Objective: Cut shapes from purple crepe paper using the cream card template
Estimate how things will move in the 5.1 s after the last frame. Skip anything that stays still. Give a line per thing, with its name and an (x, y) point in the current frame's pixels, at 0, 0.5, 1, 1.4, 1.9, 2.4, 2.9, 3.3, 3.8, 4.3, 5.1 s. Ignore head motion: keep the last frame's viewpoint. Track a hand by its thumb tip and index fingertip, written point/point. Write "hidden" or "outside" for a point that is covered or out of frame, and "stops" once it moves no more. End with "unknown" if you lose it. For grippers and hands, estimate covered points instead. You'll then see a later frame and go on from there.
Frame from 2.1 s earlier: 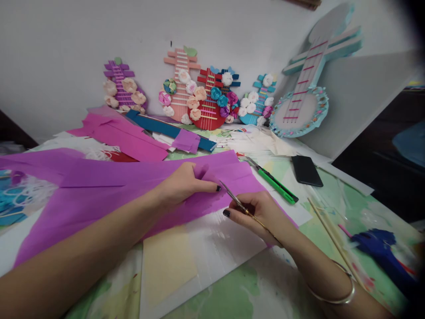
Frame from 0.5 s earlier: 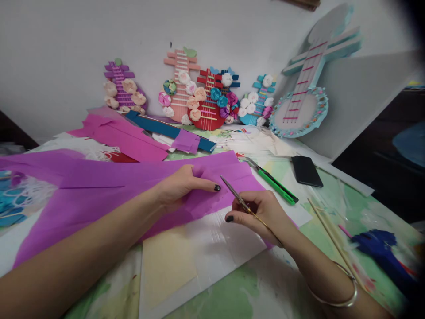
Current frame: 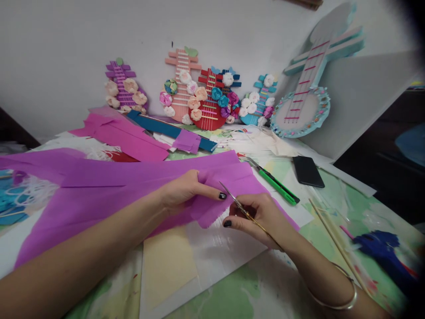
gold-handled scissors: (248, 215) (246, 216) (245, 216) (245, 216) (250, 209) (252, 206) (252, 209) (251, 215) (248, 218) stops
small purple crepe paper piece: (211, 204) (212, 206) (212, 207) (212, 206) (213, 204) (214, 202) (210, 198) (198, 201) (205, 213) (206, 212) (208, 208)
left hand: (228, 198)/(227, 193) (228, 202)/(229, 194) (228, 204)/(229, 194) (230, 204)/(229, 196) (230, 202)/(228, 194) (227, 195)/(220, 194) (221, 187)/(217, 186) (220, 185)/(217, 186) (225, 198)/(225, 197) (224, 201)/(224, 201) (225, 198)/(224, 195)
right hand: (221, 223)/(236, 224) (219, 223)/(230, 224) (218, 227)/(233, 224) (218, 230)/(233, 222) (224, 215)/(232, 216) (230, 204)/(233, 209) (231, 208)/(240, 216) (228, 218)/(242, 224) (224, 219)/(246, 225) (224, 218)/(244, 225) (222, 219)/(242, 224)

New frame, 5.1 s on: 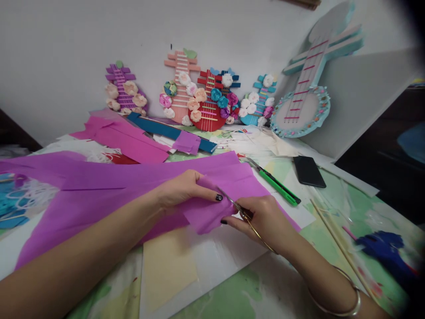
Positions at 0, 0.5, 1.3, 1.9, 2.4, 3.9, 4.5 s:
left hand: (224, 199)/(224, 197) (225, 194)/(225, 196) (227, 203)/(228, 203) (229, 203)/(227, 205) (227, 193)/(226, 197) (229, 198)/(227, 206) (230, 199)/(225, 206)
right hand: (222, 221)/(242, 225) (222, 218)/(247, 223) (215, 229)/(237, 224) (214, 228)/(234, 224) (215, 224)/(242, 224) (211, 227)/(235, 222) (211, 229)/(234, 225)

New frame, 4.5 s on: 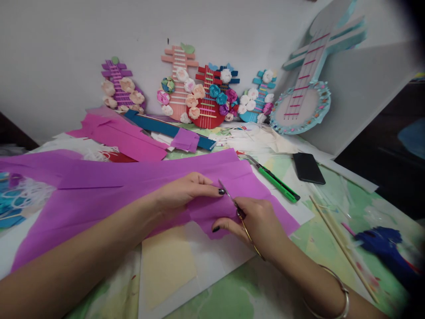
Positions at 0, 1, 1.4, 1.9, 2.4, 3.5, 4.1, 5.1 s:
gold-handled scissors: (241, 219) (249, 213) (248, 215) (246, 216) (245, 216) (262, 196) (252, 208) (251, 214)
small purple crepe paper piece: (211, 209) (212, 200) (214, 204) (212, 205) (212, 206) (220, 197) (217, 216) (203, 200)
left hand: (228, 196)/(224, 204) (226, 185)/(225, 192) (226, 184)/(228, 190) (227, 184)/(229, 190) (227, 185)/(230, 190) (219, 183)/(216, 183) (227, 215)/(226, 208) (224, 184)/(221, 182)
right hand: (209, 227)/(233, 222) (220, 217)/(237, 220) (218, 217)/(236, 223) (214, 217)/(239, 223) (213, 216)/(237, 224) (238, 189)/(247, 195) (225, 211)/(232, 207) (221, 222)/(230, 222)

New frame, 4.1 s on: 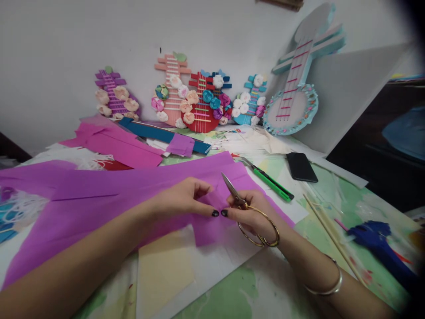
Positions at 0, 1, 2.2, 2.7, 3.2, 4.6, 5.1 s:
gold-handled scissors: (246, 209) (244, 215) stops
small purple crepe paper piece: (212, 219) (197, 204) stops
left hand: (221, 217)/(220, 210) (217, 188)/(215, 186) stops
right hand: (220, 214)/(227, 209) (215, 224)/(225, 224) (215, 226)/(231, 227) (215, 224)/(232, 229) (215, 224)/(233, 229) (215, 227)/(234, 227) (215, 228)/(235, 229)

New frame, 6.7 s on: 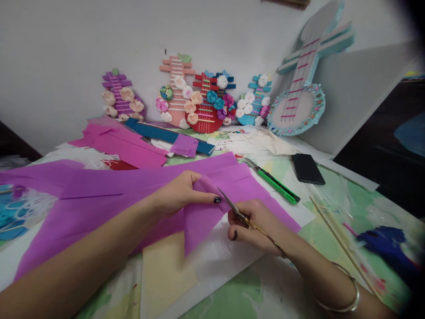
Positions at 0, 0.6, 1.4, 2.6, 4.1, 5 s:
small purple crepe paper piece: (203, 215) (203, 216) (205, 216) (206, 221) (207, 228) (207, 228)
left hand: (223, 201)/(223, 199) (224, 200)/(225, 199) (224, 203)/(228, 202) (229, 209)/(232, 210) (230, 217)/(233, 214) (230, 218)/(234, 213)

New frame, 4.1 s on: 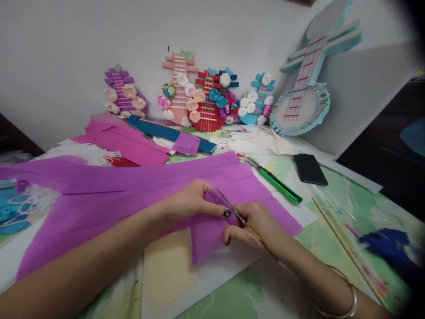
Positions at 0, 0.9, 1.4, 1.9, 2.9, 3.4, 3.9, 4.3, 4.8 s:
gold-handled scissors: (243, 222) (246, 220) (246, 223) (244, 222) (244, 223) (259, 206) (266, 196) (265, 201) (264, 203)
small purple crepe paper piece: (209, 226) (210, 226) (210, 230) (208, 231) (207, 230) (219, 196) (227, 192) (185, 143) (186, 141)
left hand: (233, 216)/(235, 213) (233, 217)/(237, 212) (234, 221)/(240, 216) (233, 222)/(239, 217) (234, 222)/(238, 219) (228, 190)/(227, 189) (223, 188)/(222, 186) (189, 132)/(187, 135) (191, 123)/(189, 123)
right hand: (219, 234)/(238, 235) (218, 229)/(242, 227) (217, 232)/(240, 231) (216, 233)/(237, 231) (216, 230)/(238, 231) (231, 199)/(238, 201) (242, 184)/(244, 191) (241, 188)/(244, 196) (241, 190)/(240, 199)

